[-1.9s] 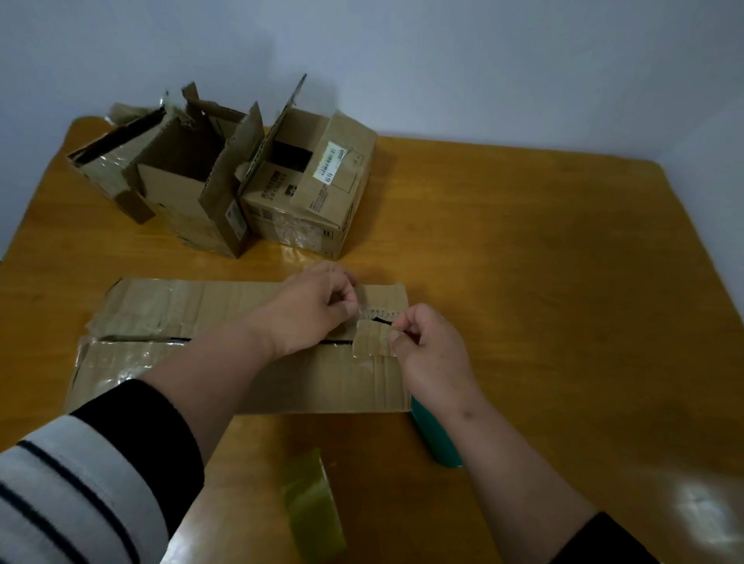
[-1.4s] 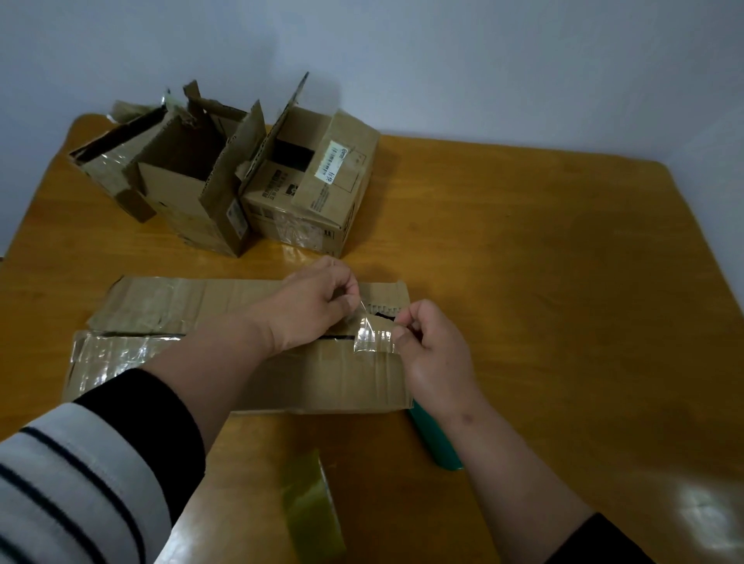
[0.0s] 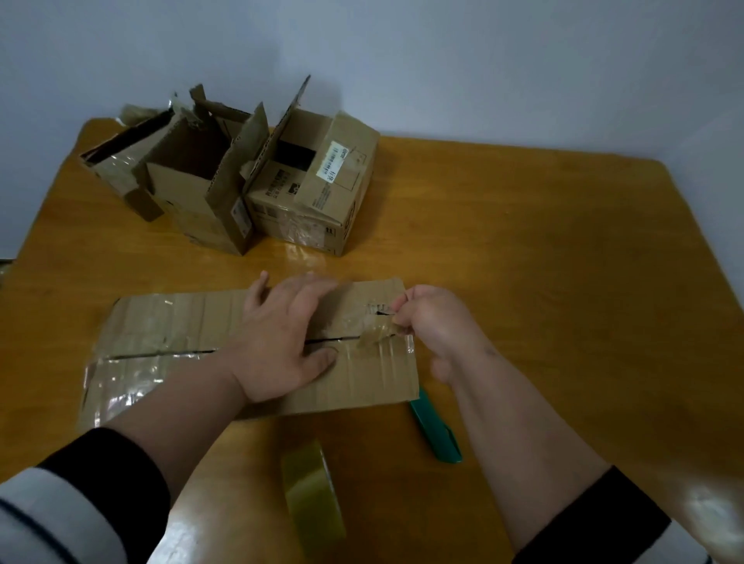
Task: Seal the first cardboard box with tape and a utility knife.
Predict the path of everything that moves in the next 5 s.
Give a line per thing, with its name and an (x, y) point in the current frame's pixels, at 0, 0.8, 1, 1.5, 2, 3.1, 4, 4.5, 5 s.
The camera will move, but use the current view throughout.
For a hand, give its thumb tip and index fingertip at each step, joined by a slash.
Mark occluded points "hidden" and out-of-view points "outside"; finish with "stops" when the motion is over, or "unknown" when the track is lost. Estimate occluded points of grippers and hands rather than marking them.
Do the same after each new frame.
left hand: (333, 354)/(336, 278) (320, 297)/(342, 269) (330, 301)/(353, 280) (354, 290)/(350, 300) (353, 287)/(350, 298) (359, 296)/(357, 283) (351, 353)/(326, 331) (343, 376)/(340, 350) (332, 372)/(337, 350)
right hand: (396, 315)/(390, 309) (403, 303)/(405, 297) (403, 305)/(408, 300) (392, 305)/(406, 296) (391, 306)/(409, 300) (391, 311)/(406, 304) stops

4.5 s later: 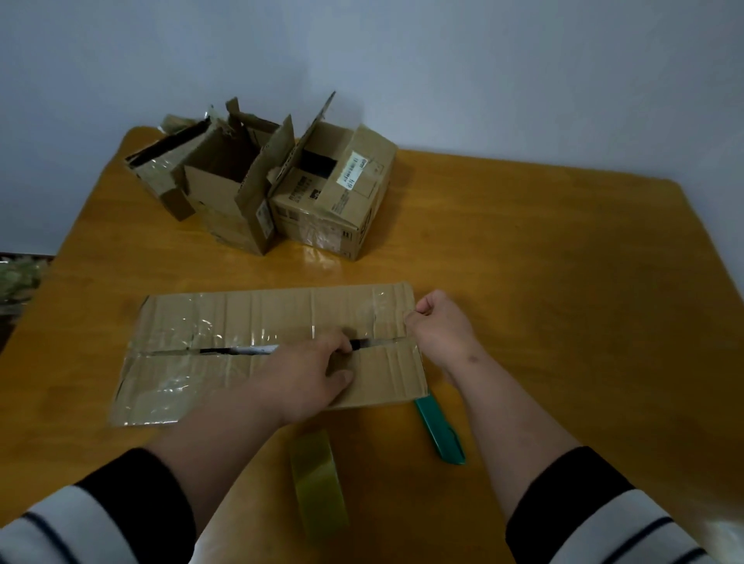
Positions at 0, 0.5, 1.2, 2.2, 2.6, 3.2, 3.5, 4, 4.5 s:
small taped cardboard patch: (389, 316) (389, 313) (392, 310) (391, 308) (392, 303) (396, 302) hidden hidden hidden
left hand: (352, 370)/(351, 345) (343, 365)/(347, 347) (350, 304)/(363, 310) (354, 311)/(364, 309) (354, 309)/(366, 305) (354, 301)/(366, 303) stops
right hand: (407, 309)/(412, 310) (408, 307)/(414, 308) (410, 300)/(410, 302) (376, 286)/(386, 300) (372, 310)/(399, 283) (381, 318)/(376, 291) (386, 320)/(380, 304) (391, 317)/(382, 299) (395, 297)/(386, 290)

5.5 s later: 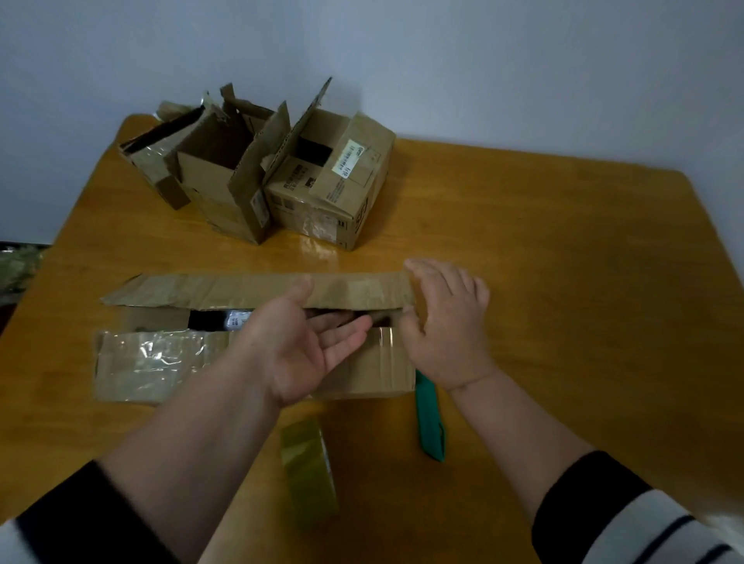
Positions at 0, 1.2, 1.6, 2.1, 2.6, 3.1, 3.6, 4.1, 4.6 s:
yellowish packing tape roll: (308, 471) (311, 517) (312, 531) (339, 553) (368, 547) (376, 510) (370, 472) (367, 455) (367, 455)
green utility knife: (429, 414) (429, 414) (429, 414) (429, 414) (429, 414) (429, 414) (429, 414) (425, 391) (477, 400)
left hand: (314, 279)/(342, 300) (266, 470)/(278, 439) (287, 455)/(297, 480) (327, 444)/(326, 455) (292, 429)/(294, 439) (304, 418)/(307, 449) (367, 372)/(359, 396) (372, 352)/(360, 370) (370, 345)/(365, 360)
right hand: (409, 308)/(404, 263) (313, 518)/(303, 497) (295, 516)/(316, 486) (326, 516)/(324, 507) (366, 545)/(358, 535) (361, 485)/(366, 454) (364, 453)/(381, 427) (417, 407)/(444, 404) (475, 410)/(473, 399)

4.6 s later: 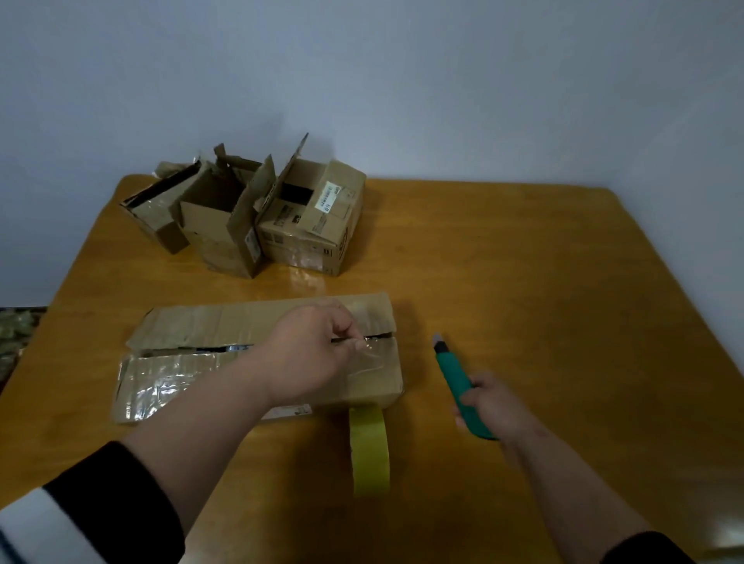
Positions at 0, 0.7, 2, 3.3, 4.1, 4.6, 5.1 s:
green utility knife: (460, 388) (416, 419) (428, 408) (439, 412) stops
strip of clear tape: hidden (368, 375) (360, 313) (369, 319) (375, 323) (366, 324) (366, 324)
left hand: (362, 339)/(359, 351) (365, 349)/(364, 364) (335, 296)/(343, 305) (344, 315)/(345, 325) (361, 329)/(351, 340) (363, 326)/(335, 345) (373, 313)/(324, 274)
right hand: (460, 397)/(457, 390) (410, 427)/(415, 419) (436, 415)/(438, 404) (387, 303)/(393, 325) (391, 311)/(402, 332) (385, 315)/(395, 333) (386, 313)/(394, 334)

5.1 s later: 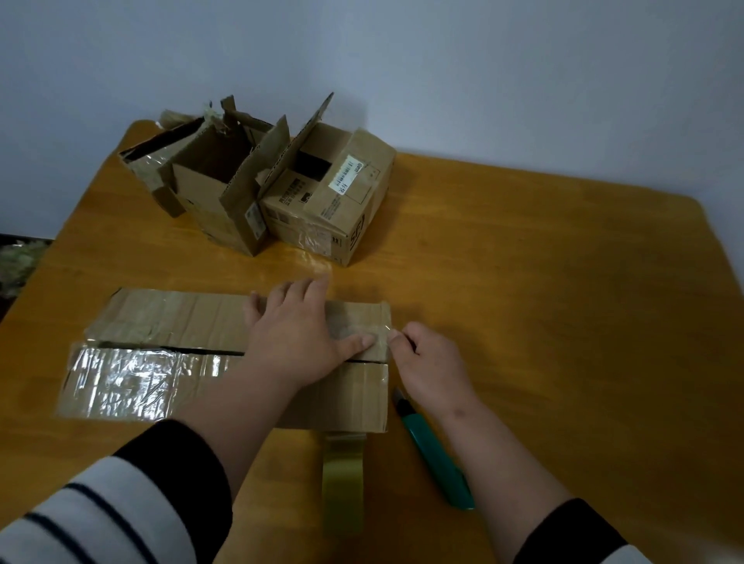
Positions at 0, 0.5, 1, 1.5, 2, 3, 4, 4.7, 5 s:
left hand: (374, 331)/(326, 270) (362, 301)/(333, 300) (361, 310)/(328, 315) (370, 323)/(332, 317) (336, 360)/(346, 277) (320, 318)/(364, 286) (348, 306)/(356, 280) (254, 318)/(244, 271) (238, 344)/(226, 287)
right hand: (390, 329)/(395, 356) (390, 326)/(394, 356) (367, 325)/(396, 348) (373, 332)/(383, 346) (380, 353)/(390, 348) (410, 309)/(380, 293) (402, 312)/(388, 310) (342, 340)/(347, 295) (312, 378)/(337, 308)

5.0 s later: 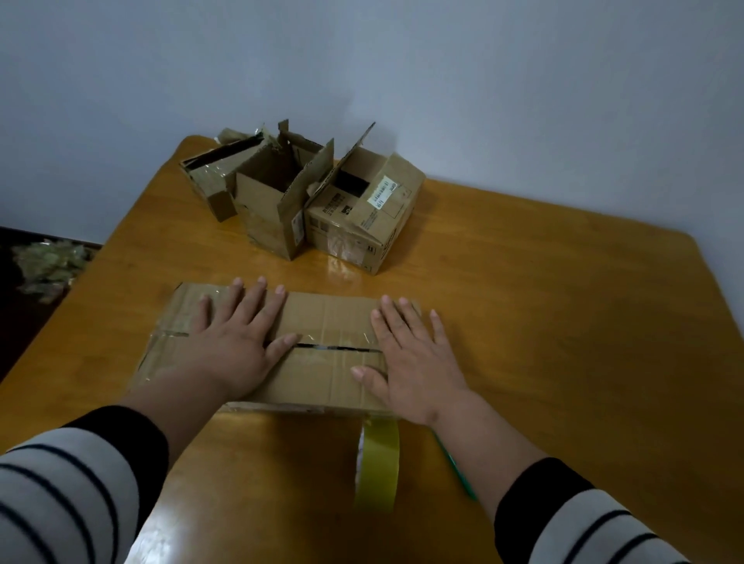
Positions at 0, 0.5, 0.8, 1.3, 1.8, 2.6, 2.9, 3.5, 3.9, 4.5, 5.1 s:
yellowish packing tape roll: (377, 465) (377, 465) (377, 465) (377, 465) (381, 470) (383, 513) (386, 513) (318, 487) (215, 410) (160, 332) (139, 312)
left hand: (293, 329)/(279, 281) (241, 293)/(239, 272) (240, 306)/(226, 277) (286, 341)/(291, 341) (329, 422)/(343, 418) (388, 483)/(387, 452) (361, 451)/(363, 452) (278, 445)/(268, 444) (129, 384)/(162, 368) (97, 312)/(90, 314) (102, 301)/(106, 298)
right hand: (357, 362)/(376, 306) (375, 339)/(385, 300) (367, 352)/(392, 306) (451, 400)/(442, 407) (370, 450)/(367, 450) (373, 500)/(376, 497) (365, 501)/(364, 490) (296, 467)/(303, 463) (218, 399)/(218, 382) (145, 307)/(162, 309) (130, 290)/(171, 298)

